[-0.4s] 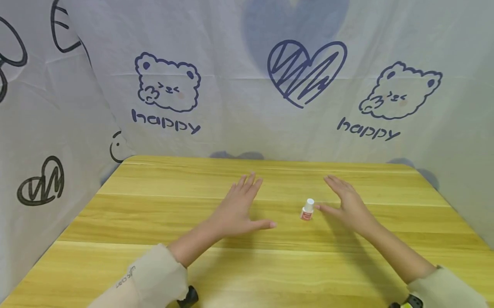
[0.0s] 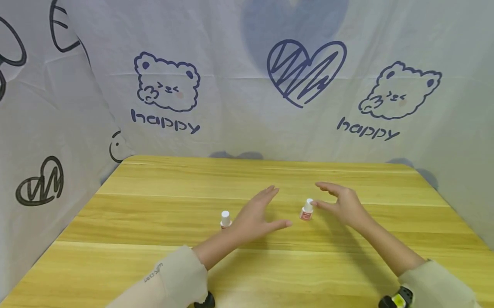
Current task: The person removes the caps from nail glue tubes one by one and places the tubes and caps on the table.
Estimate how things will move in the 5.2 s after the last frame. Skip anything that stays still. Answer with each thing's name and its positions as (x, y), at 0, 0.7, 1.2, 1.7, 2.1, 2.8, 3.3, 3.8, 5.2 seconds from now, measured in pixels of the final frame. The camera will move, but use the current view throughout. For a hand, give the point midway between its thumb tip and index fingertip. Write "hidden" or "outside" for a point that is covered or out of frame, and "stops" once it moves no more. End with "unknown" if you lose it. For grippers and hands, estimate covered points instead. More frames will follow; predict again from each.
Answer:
left hand: (282, 201) (294, 204) (299, 206) (303, 208) stops
right hand: (310, 191) (304, 196) (303, 198) stops

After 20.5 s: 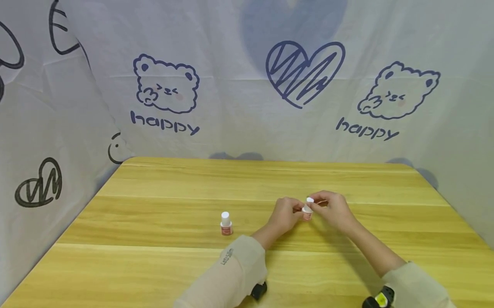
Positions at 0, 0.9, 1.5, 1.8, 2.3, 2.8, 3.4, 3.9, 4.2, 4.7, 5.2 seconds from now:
white nail glue cap with brush: (310, 202) (310, 202) (311, 201) (312, 200) (314, 197) (315, 196) (318, 198) (321, 202) (322, 204) (322, 206) (325, 207)
right hand: (303, 199) (303, 202) (303, 200) (304, 198) (306, 197) (307, 196) (310, 197) (315, 200) (316, 204) (313, 205) (314, 207)

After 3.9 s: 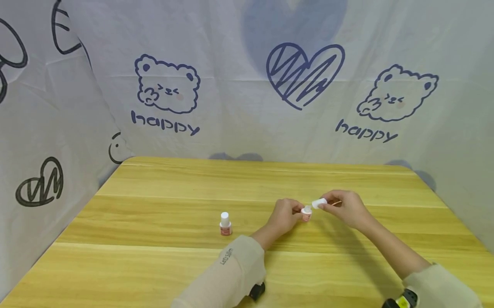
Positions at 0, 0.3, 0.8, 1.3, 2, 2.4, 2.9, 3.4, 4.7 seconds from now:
white nail glue cap with brush: (320, 203) (321, 205) (321, 206) (324, 208) (325, 212) (323, 212) (323, 214) stops
right hand: (315, 201) (315, 205) (312, 206) (313, 208) (315, 212) (315, 210) (316, 211) stops

